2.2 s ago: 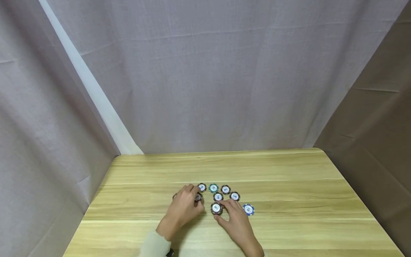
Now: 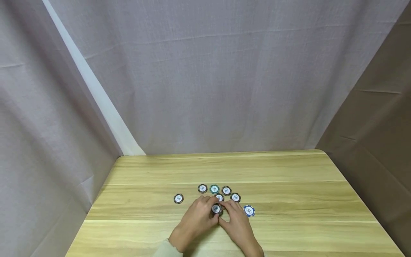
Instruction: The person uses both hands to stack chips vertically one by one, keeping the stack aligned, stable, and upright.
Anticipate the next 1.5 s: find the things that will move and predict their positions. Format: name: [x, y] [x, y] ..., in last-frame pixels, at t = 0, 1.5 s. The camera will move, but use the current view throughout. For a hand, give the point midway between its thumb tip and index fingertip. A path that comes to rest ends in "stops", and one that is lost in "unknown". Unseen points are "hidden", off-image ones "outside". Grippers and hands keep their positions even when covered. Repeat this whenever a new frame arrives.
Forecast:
left hand: [225, 207] [189, 196]

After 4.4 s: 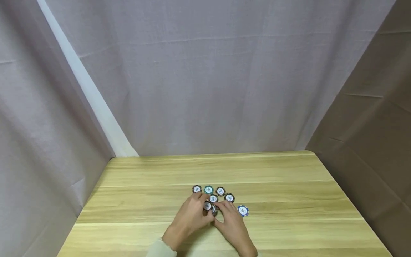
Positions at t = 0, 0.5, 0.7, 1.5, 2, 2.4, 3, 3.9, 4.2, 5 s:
dark poker chip with white center: [196, 189] [196, 189] [196, 189] [196, 189] [197, 190] [197, 189] [198, 190] [198, 198] [203, 204] [211, 208]
left hand: [216, 202] [219, 206] [219, 207] [212, 195] [203, 191] [204, 190] [203, 192] [204, 199] [211, 204] [219, 206]

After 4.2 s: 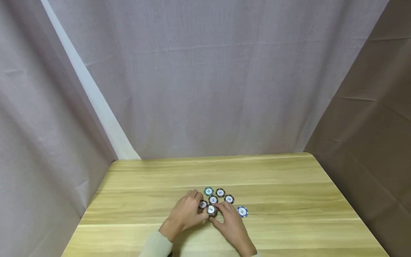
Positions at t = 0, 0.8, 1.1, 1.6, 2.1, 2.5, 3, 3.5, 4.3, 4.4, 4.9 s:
dark poker chip with white center: [203, 204] [211, 209] [211, 209] [210, 208] [212, 209] [212, 209] [212, 209] [212, 209] [212, 209] [212, 209] hidden
green poker chip: [209, 191] [209, 191] [209, 191] [209, 191] [209, 191] [209, 191] [208, 191] [207, 192] [207, 201] [208, 203] [212, 209]
left hand: [211, 204] [219, 207] [218, 209] [220, 205] [212, 192] [217, 190] [214, 191] [213, 192] [214, 200] [216, 203] [219, 208]

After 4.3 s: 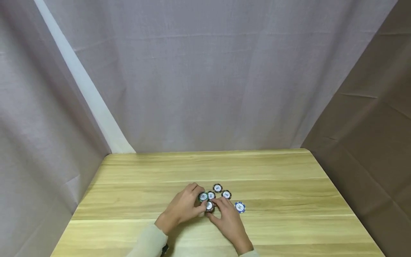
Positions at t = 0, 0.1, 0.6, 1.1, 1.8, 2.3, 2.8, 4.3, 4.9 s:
green poker chip: [203, 197] [205, 199] [208, 205] [209, 204] [208, 205] [208, 205] [208, 205] [208, 205] hidden
dark poker chip with white center: [211, 196] [211, 196] [211, 196] [211, 196] [211, 196] [210, 196] [211, 197] [201, 195] [208, 203]
left hand: [211, 196] [213, 199] [216, 204] [217, 203] [215, 194] [218, 193] [220, 195] [209, 198] [217, 204]

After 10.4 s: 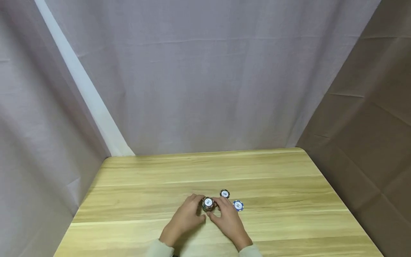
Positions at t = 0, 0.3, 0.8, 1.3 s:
right hand: [215, 206] [217, 205] [219, 205] [227, 200]

